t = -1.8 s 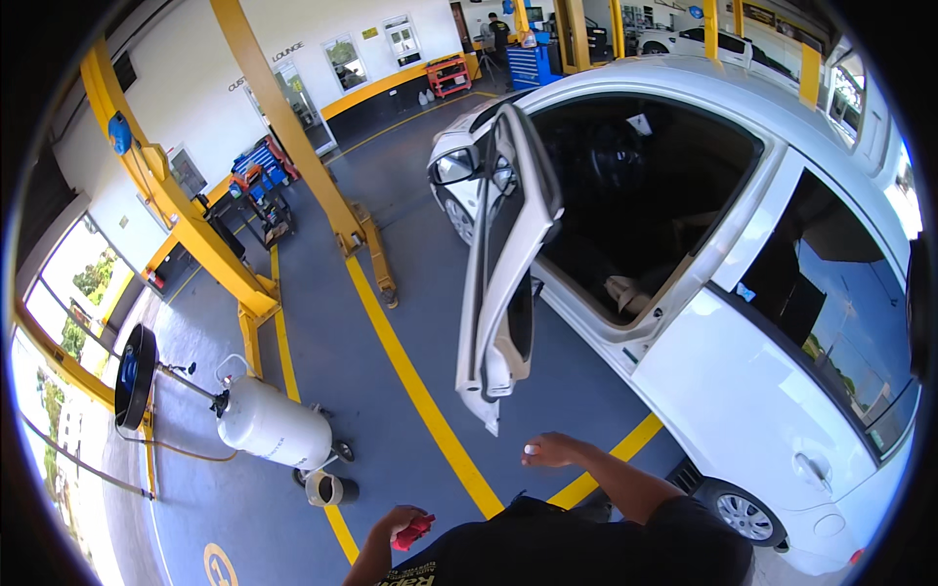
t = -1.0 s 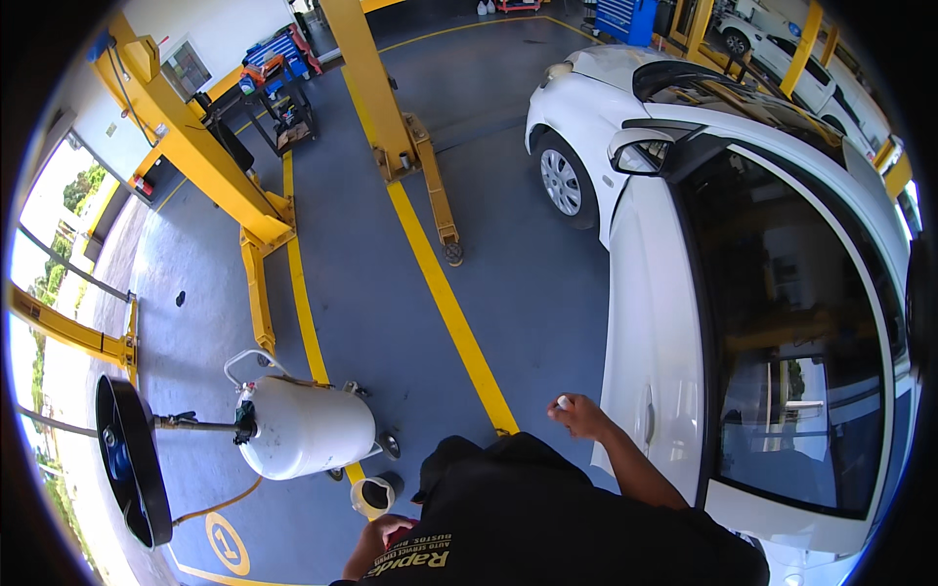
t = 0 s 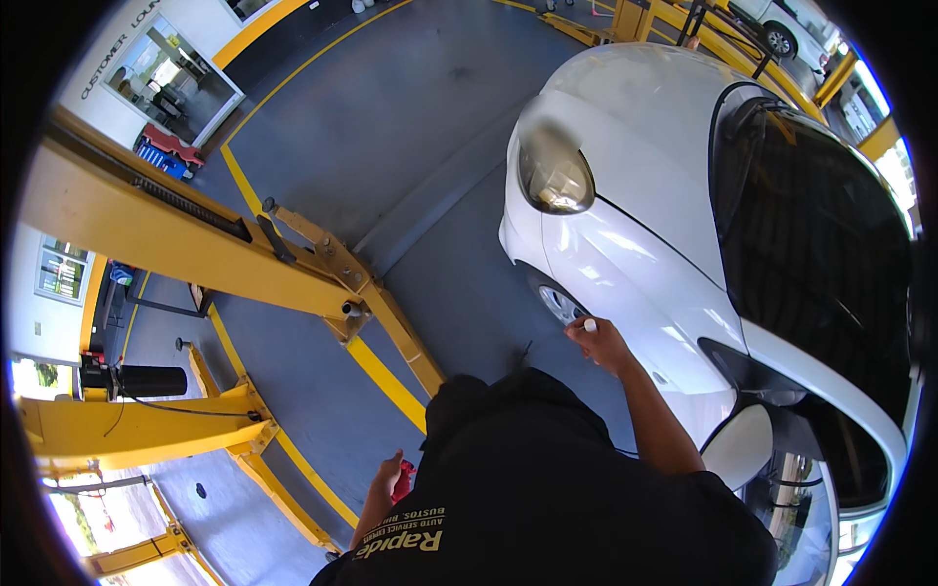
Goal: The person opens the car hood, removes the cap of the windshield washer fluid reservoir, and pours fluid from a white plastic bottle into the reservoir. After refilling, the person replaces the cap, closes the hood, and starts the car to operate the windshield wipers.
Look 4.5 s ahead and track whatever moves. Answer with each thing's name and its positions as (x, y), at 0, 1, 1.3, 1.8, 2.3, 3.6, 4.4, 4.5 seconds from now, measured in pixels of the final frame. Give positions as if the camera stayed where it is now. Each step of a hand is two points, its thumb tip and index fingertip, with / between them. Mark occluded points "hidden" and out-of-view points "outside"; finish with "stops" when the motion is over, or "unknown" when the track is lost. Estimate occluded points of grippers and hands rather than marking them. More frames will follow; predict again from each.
red cloth pouch: (402, 482) (423, 59) (504, 49) (564, 62) (569, 55) (584, 49) (562, 63) (563, 65)
small washer concentrate bottle: (591, 325) (515, 126) (513, 95) (532, 80) (553, 65) (581, 56) (558, 70) (558, 72)
white car hood: (645, 139) (645, 139) (645, 139) (647, 116) (642, 103) (636, 116) (659, 112) (664, 116)
left hand: (399, 450)/(406, 467) (436, 57)/(449, 59) (526, 52)/(528, 58) (581, 69)/(577, 70) (582, 63)/(579, 65) (596, 57)/(593, 60) (576, 71)/(573, 71) (576, 72)/(573, 72)
right hand: (569, 332)/(571, 339) (524, 109)/(517, 113) (531, 85)/(528, 88) (547, 87)/(550, 94) (565, 71)/(566, 73) (589, 58)/(590, 60) (566, 80)/(563, 79) (566, 82)/(561, 81)

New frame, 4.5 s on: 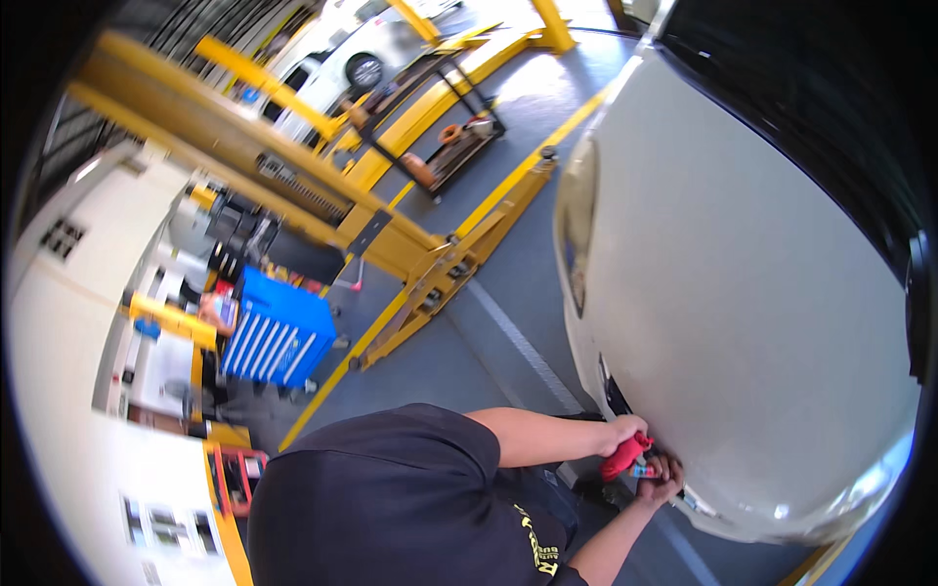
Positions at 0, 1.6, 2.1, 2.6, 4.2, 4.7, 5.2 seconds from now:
red cloth pouch: (624, 456) (779, 384) (766, 465) (833, 440) hidden outside outside
black hood prop rod: hidden (731, 365) (717, 371) (751, 341) (634, 87) (629, 94) (636, 41)
left hand: (646, 435)/(645, 441) (804, 456)/(799, 445) (779, 499)/(783, 494) (833, 522)/(832, 505) outside outside outside

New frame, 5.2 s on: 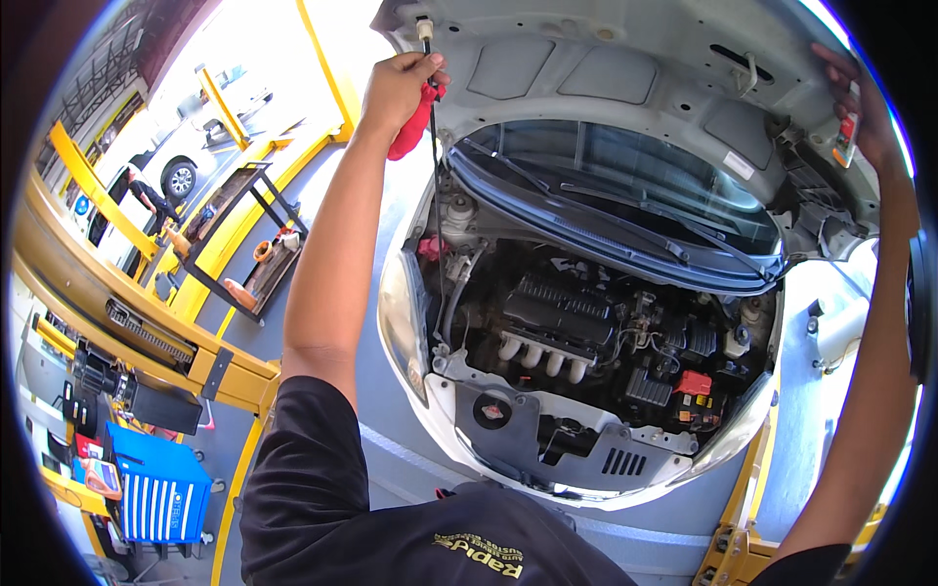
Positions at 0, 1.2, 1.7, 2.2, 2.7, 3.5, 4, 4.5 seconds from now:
red cloth pouch: (412, 123) (395, 265) (377, 444) (317, 310) (383, 255) (375, 249) (374, 252) (377, 244)
small washer concentrate bottle: (847, 129) (803, 263) (437, 444) (373, 337) (415, 291) (419, 273) stops
small white bottle cap: hidden hidden (439, 440) (366, 331) (410, 283) (377, 257) (376, 259) hidden
white car hood: (630, 66) (756, 150) (752, 152) (752, 152) hidden hidden hidden hidden
black hood prop rod: (437, 183) (449, 298) stops
left hand: (440, 56)/(444, 68) (438, 213)/(442, 208) (439, 473)/(441, 458) (362, 328)/(348, 330) (396, 284)/(408, 278) (374, 262)/(383, 257) (374, 262)/(379, 260) (382, 245)/(383, 245)

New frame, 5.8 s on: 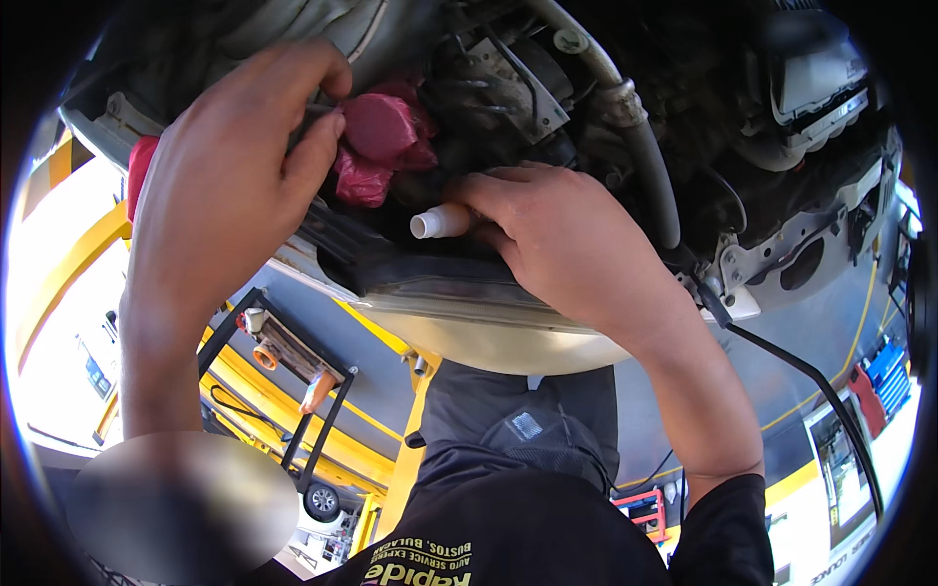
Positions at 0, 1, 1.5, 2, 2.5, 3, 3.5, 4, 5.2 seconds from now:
red cloth pouch: (142, 173) (190, 120) (242, 160) (252, 98) (246, 69) (212, 60) (200, 75) (216, 64) (205, 68)
small washer concentrate bottle: (447, 221) (501, 223) (539, 232) (544, 234) (505, 199) (445, 173) (447, 160) (441, 149) (440, 149)
reservoir cap wrapped in pink plastic: (380, 129) (399, 133) (416, 143) (431, 153) (398, 151) (370, 115) (367, 93) (381, 81) (365, 88)
left hand: (316, 124)/(328, 81) (383, 120)/(378, 91) (406, 173)/(416, 144) (417, 137)/(417, 125) (408, 129)/(404, 102) (347, 97)/(357, 56) (347, 103)/(360, 69) (367, 88)/(368, 53) (340, 108)/(360, 65)
right hand: (491, 227)/(462, 197) (506, 248)/(489, 195) (540, 254)/(525, 201) (542, 263)/(535, 208) (516, 232)/(506, 181) (474, 200)/(469, 167) (464, 192)/(456, 149) (473, 172)/(476, 150) (462, 161)/(483, 143)

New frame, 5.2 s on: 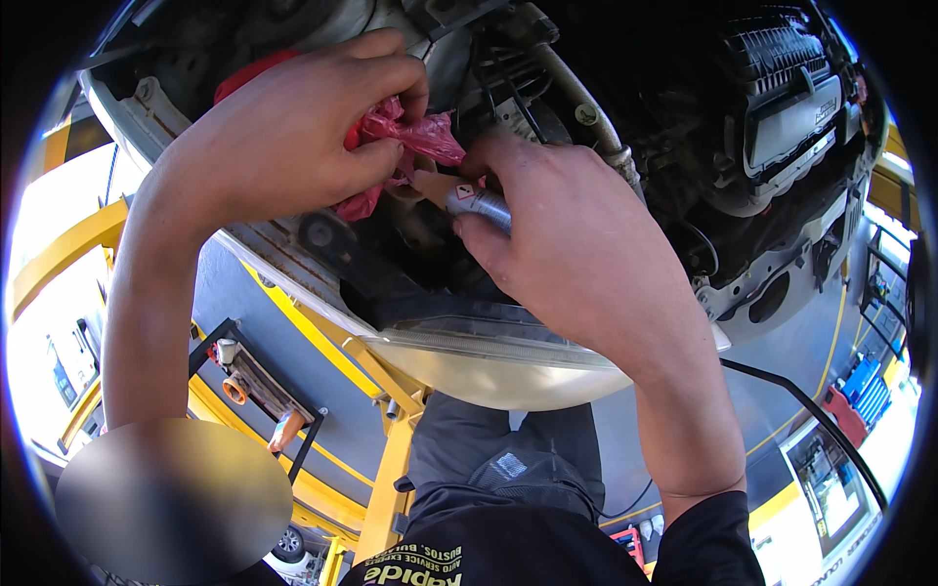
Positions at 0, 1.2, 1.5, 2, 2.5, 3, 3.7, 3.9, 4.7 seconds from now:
red cloth pouch: (252, 76) (208, 283) (292, 431) (472, 541) outside outside outside outside (661, 585)
small washer concentrate bottle: (465, 198) (482, 200) (474, 182) (602, 481) outside outside outside outside (661, 584)
small white bottle cap: hidden (181, 184) (268, 369) (480, 508) (682, 581) outside outside outside (667, 583)
left hand: (375, 147)/(398, 109) (192, 204)/(225, 148) (270, 401)/(296, 338) (475, 528)/(509, 476) outside/(686, 569) outside outside outside (664, 584)/(662, 582)
right hand: (485, 211)/(501, 196) (484, 206)/(497, 175) (498, 205)/(488, 177) (591, 502)/(615, 463) outside outside outside outside (659, 580)/(659, 576)

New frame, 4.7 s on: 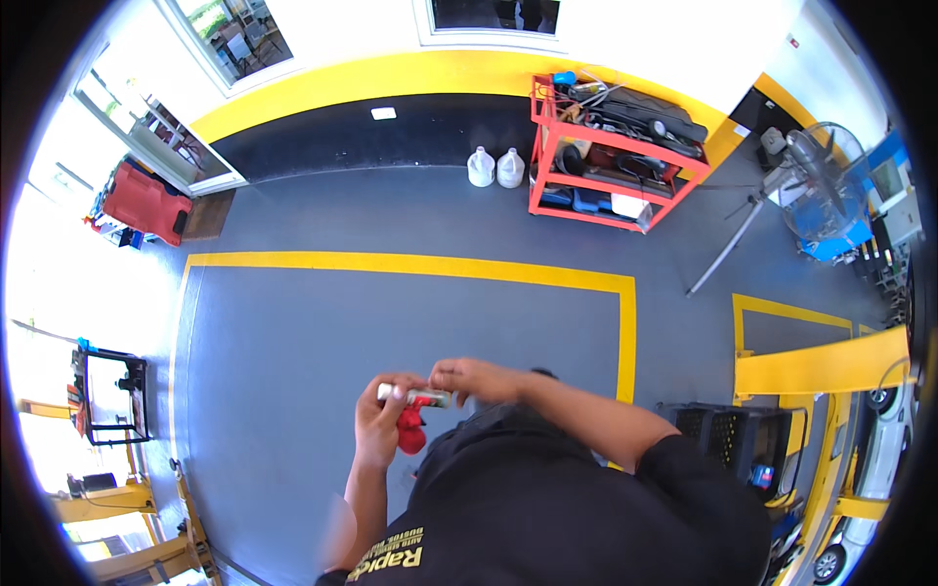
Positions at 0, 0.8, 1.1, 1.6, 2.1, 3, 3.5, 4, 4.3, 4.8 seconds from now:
red cloth pouch: (410, 428) (503, 360) (539, 341) (585, 446) outside outside outside outside outside outside
small washer concentrate bottle: (418, 397) (494, 360) (513, 351) (559, 450) outside outside outside outside outside outside
small white bottle cap: (385, 393) hidden hidden (548, 459) outside outside outside hidden hidden hidden
white plastic jug: (510, 168) (517, 177) (516, 183) (447, 245) (401, 441) outside outside outside stops
left hand: (403, 384)/(411, 385) (496, 357)/(488, 363) (523, 340)/(519, 349) (543, 439)/(543, 446) outside outside outside outside outside outside
right hand: (434, 371)/(430, 387) (517, 176)/(531, 183) (520, 176)/(529, 180) (429, 232)/(434, 230) (300, 482)/(303, 474) outside outside outside stops

